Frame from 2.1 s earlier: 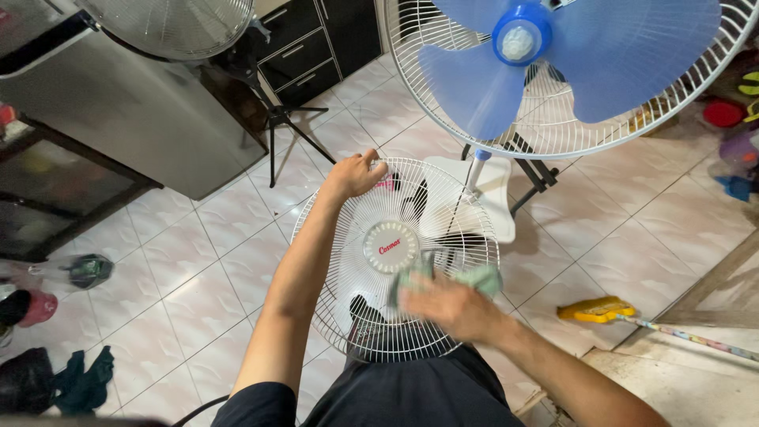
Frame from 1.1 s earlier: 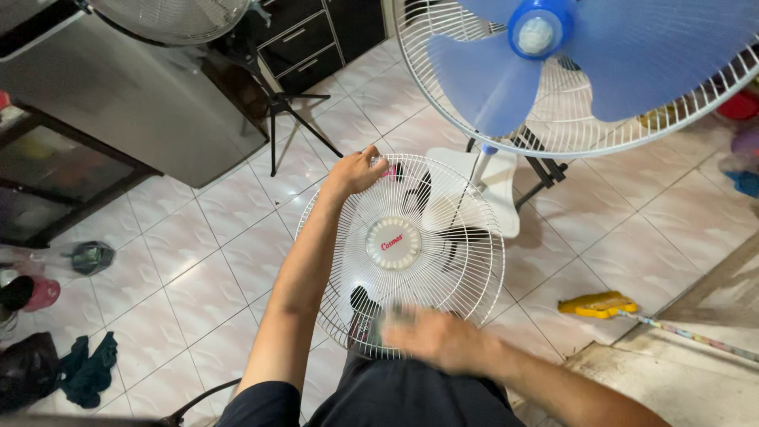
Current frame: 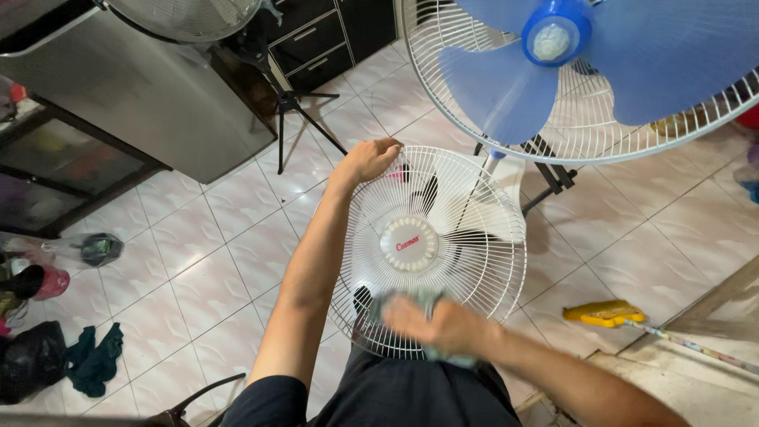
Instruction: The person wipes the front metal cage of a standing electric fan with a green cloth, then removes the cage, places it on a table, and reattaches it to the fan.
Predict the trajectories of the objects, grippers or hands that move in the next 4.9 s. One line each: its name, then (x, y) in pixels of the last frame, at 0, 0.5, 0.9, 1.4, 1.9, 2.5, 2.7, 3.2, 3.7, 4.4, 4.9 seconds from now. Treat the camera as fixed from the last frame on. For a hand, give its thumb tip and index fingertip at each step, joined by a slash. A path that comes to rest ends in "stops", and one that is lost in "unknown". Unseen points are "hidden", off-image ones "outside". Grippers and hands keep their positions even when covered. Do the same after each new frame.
white wire fan front cage: (412, 246) (413, 247) (415, 241) (409, 242) (399, 247) (400, 251) (397, 252) (408, 251) (408, 251) stops
light green cloth: (417, 318) (426, 182) (408, 289) (425, 210) (446, 281) (453, 206) (481, 282) (430, 214) (469, 190) (489, 226) (487, 173)
left hand: (394, 148)/(397, 145) (400, 144)/(397, 144) (400, 141)/(398, 141) (388, 146)/(388, 147) (375, 152)/(376, 150) (380, 158)/(384, 156) (378, 160)/(381, 157) (394, 150)/(397, 148) (394, 145)/(398, 145) (393, 143)/(396, 144) (382, 144)/(385, 144)
right hand: (412, 318)/(383, 312) (404, 194)/(403, 170) (406, 315)/(378, 304) (410, 228)/(391, 211) (435, 271)/(435, 243) (458, 200)/(452, 182) (491, 297)/(489, 272) (426, 170)/(413, 151) (493, 204)/(487, 171) (461, 239)/(441, 211) (496, 193)/(492, 183)

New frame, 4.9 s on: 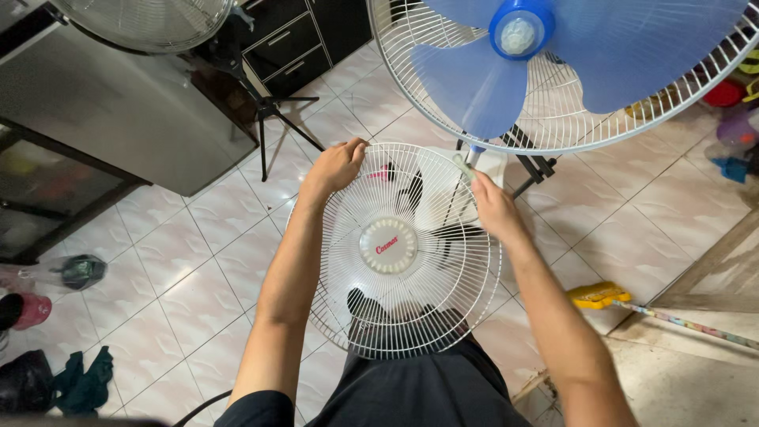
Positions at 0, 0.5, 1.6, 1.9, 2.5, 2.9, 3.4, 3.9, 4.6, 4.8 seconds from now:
light green cloth: (465, 170) (441, 178) (398, 234) (417, 258) (426, 228) (479, 195) (402, 321) (418, 235) (405, 178) (389, 224)
right hand: (474, 188)/(471, 179) (414, 217)/(405, 179) (406, 257)/(363, 233) (409, 274)/(387, 246) (416, 240)/(418, 212) (490, 199)/(483, 185) (404, 351)/(378, 332) (415, 253)/(423, 213) (404, 159)/(414, 144) (369, 234)/(387, 179)

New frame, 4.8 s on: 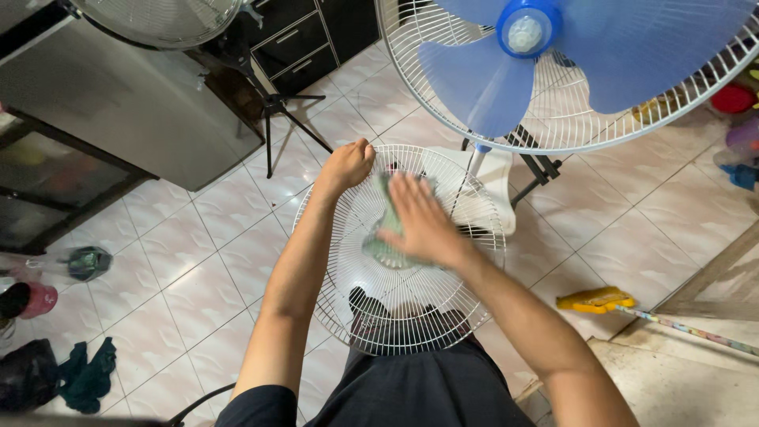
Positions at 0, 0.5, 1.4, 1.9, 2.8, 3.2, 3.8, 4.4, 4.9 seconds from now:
white wire fan front cage: (397, 244) (398, 244) (408, 242) (404, 244) (411, 245) stops
light green cloth: (395, 223) (410, 276) (428, 275) (348, 172) (354, 197) (436, 276) (363, 197) (364, 176) (411, 248)
left hand: (371, 146)/(365, 152) (370, 146)/(366, 151) (426, 222)/(428, 203) (345, 179)/(333, 168) (344, 181)/(340, 174) (440, 298)/(460, 276) (371, 209)/(378, 197) (360, 176)/(358, 163) (414, 272)/(419, 234)
right hand: (375, 232)/(394, 178) (410, 253)/(402, 212) (416, 148)/(418, 142) (417, 151)/(420, 144) (424, 156)/(426, 150) stops

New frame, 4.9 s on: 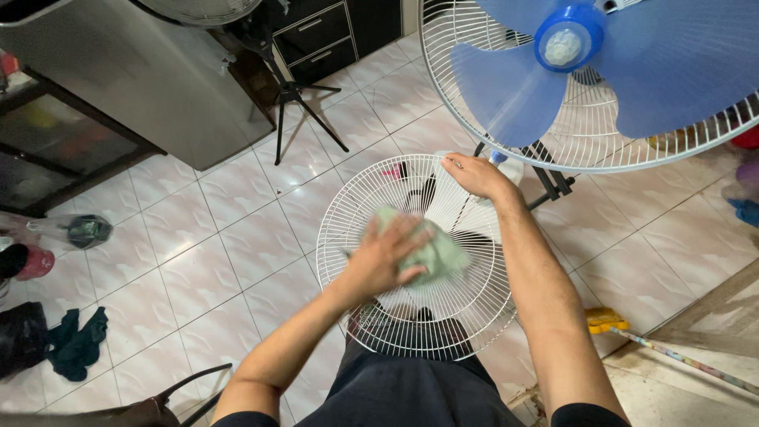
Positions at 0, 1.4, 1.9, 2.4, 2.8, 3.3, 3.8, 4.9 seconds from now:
light green cloth: (421, 250) (410, 257) (351, 256) (369, 274) (392, 262) (353, 326) (422, 235) (414, 309)
left hand: (421, 275)/(430, 237) (437, 292)/(450, 258) (369, 264)/(378, 232) (354, 288)/(374, 267) (414, 293)/(434, 266) (355, 370)/(383, 356) (439, 254)/(458, 222) (395, 315)/(430, 290)

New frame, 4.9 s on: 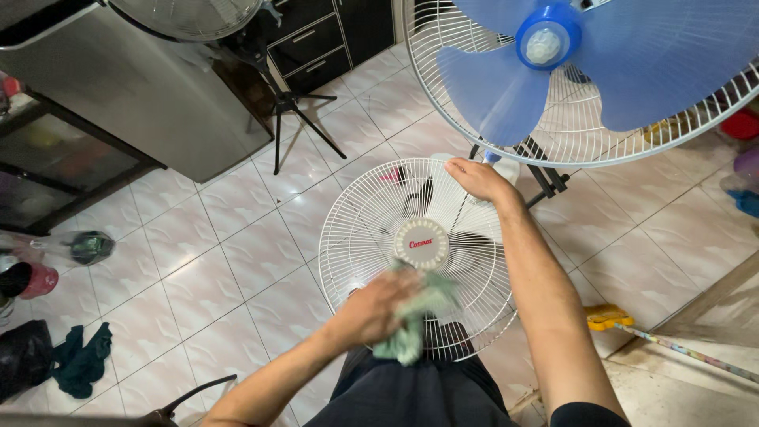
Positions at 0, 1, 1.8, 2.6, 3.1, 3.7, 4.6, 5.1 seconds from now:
white wire fan front cage: (422, 248) (420, 248) (419, 250) (415, 250) (410, 249) (400, 254) (425, 247) (374, 245)
light green cloth: (415, 311) (346, 254) (356, 202) (363, 197) (445, 286) (388, 165) (318, 316) (290, 177)
left hand: (397, 318)/(429, 291) (334, 231)/(332, 206) (343, 184)/(346, 176) (353, 185)/(360, 164) (450, 293)/(481, 268) (383, 133)/(382, 150) (330, 309)/(340, 304) (302, 169)/(308, 168)
right hand: (449, 167)/(450, 163) (446, 161)/(449, 153) (444, 162)/(446, 157) (437, 160)/(440, 151) (430, 162)/(433, 152) (411, 160)/(411, 146) (455, 158)/(459, 151) (456, 178)/(451, 190)

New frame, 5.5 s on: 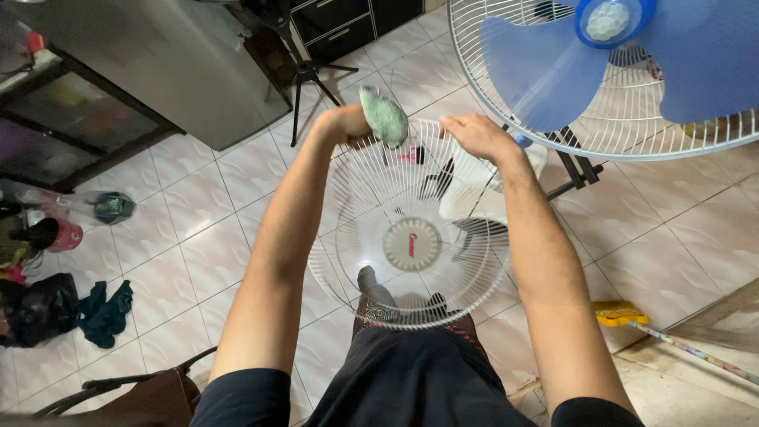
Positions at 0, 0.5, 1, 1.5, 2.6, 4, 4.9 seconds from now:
white wire fan front cage: (410, 235) (415, 239) (407, 212) (398, 184) (389, 238) (405, 233) (390, 232)
light green cloth: (383, 116) (371, 153) (316, 201) (349, 208) (331, 134) (341, 138) (427, 197)
left hand: (387, 125)/(395, 131) (358, 137)/(362, 156) (293, 192)/(309, 190) (346, 191)/(337, 169) (363, 153)/(365, 115) (332, 145)/(324, 124) (403, 183)/(410, 189)
right hand: (443, 123)/(443, 134) (441, 134)/(454, 157) (429, 173)/(446, 185) (372, 240)/(380, 236) (439, 162)/(426, 153) (461, 161)/(449, 154) (441, 189)/(444, 160)

